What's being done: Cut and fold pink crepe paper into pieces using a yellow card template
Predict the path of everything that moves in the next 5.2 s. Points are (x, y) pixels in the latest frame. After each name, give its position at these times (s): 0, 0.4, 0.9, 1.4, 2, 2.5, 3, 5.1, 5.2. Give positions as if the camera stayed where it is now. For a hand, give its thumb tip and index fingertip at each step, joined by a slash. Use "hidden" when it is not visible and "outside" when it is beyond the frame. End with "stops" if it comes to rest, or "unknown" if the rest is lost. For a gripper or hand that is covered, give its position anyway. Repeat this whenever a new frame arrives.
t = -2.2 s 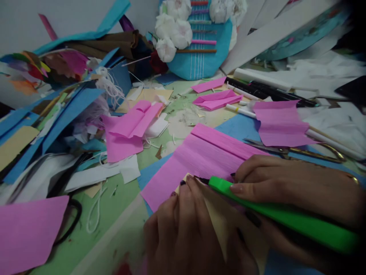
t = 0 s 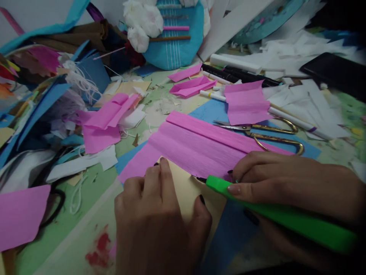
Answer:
green utility knife: (277, 215) (296, 229) (326, 250) (357, 274) outside outside (331, 113) (302, 92) (302, 92)
yellow card template: (189, 197) (189, 197) (189, 197) (189, 197) (189, 197) (183, 235) (110, 233) (88, 191) (88, 191)
large pink crepe paper sheet: (194, 151) (194, 151) (194, 151) (194, 151) (194, 151) (194, 151) (194, 151) (199, 162) (198, 158)
gold-handled scissors: (250, 130) (250, 130) (250, 130) (250, 130) (250, 130) (250, 130) (250, 130) (261, 129) (232, 127)
left hand: (189, 195)/(163, 161) (190, 196)/(165, 161) (193, 194)/(172, 162) (190, 194)/(162, 161) (190, 192)/(164, 161) (199, 240)/(170, 182) (102, 222)/(106, 178) (173, 273)/outside (167, 239)/(147, 266)
right hand: (235, 214)/(223, 197) (264, 232)/(241, 210) (295, 271)/(260, 231) (313, 264)/(288, 242) (329, 267)/(316, 263) (341, 192)/(329, 164) (309, 129)/(294, 95) (244, 155)/(255, 139) (226, 152)/(236, 134)

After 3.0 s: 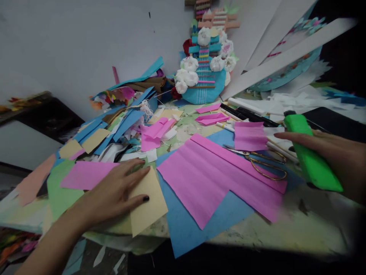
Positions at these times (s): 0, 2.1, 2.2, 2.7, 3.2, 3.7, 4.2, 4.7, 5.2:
green utility knife: (310, 153) (295, 134) stops
yellow card template: (146, 200) (144, 177) stops
large pink crepe paper sheet: (212, 174) (210, 181) (210, 178) (199, 154) (217, 147) (220, 150) stops
gold-handled scissors: (252, 156) (251, 155) (234, 150) (223, 121) (264, 98) (257, 101) (260, 97) (262, 96) (261, 100)
left hand: (144, 191)/(150, 167) (185, 215)/(172, 236) (183, 204)/(168, 220) (174, 162)/(162, 171) (193, 121)/(191, 122) (202, 130)/(196, 132) (202, 128)/(197, 130) (200, 126)/(195, 127) (193, 121)/(193, 129)
right hand: (298, 163)/(281, 136) (238, 169)/(247, 161) (227, 166)/(236, 155) (215, 128)/(217, 123) (240, 109)/(248, 108) (236, 119)/(245, 112) (238, 115)/(249, 110) (239, 117)/(249, 110) (239, 119)/(249, 111)

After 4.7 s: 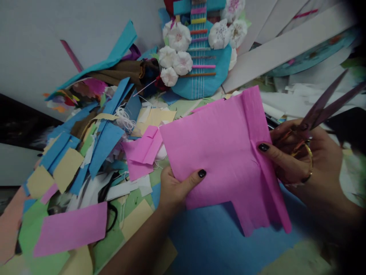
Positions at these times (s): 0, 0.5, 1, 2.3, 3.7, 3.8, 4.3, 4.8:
large pink crepe paper sheet: (224, 157) (223, 160) (222, 157) (231, 155) (205, 170) (207, 171) (207, 158) (203, 155)
gold-handled scissors: (305, 128) (302, 132) (307, 129) (320, 125) (251, 158) (247, 164) (253, 162) (256, 166)
left hand: (206, 169)/(196, 162) (194, 163)/(194, 162) (199, 165)/(197, 165) (217, 193)/(211, 172) (222, 189)/(215, 174) (225, 194)/(220, 177) (229, 194)/(219, 184) (233, 208)/(227, 202)
right hand: (259, 148)/(275, 138) (258, 151)/(273, 138) (259, 151)/(279, 138) (266, 146)/(289, 130) (249, 189)/(241, 165) (243, 196)/(236, 171) (233, 196)/(241, 174) (235, 204)/(242, 177)

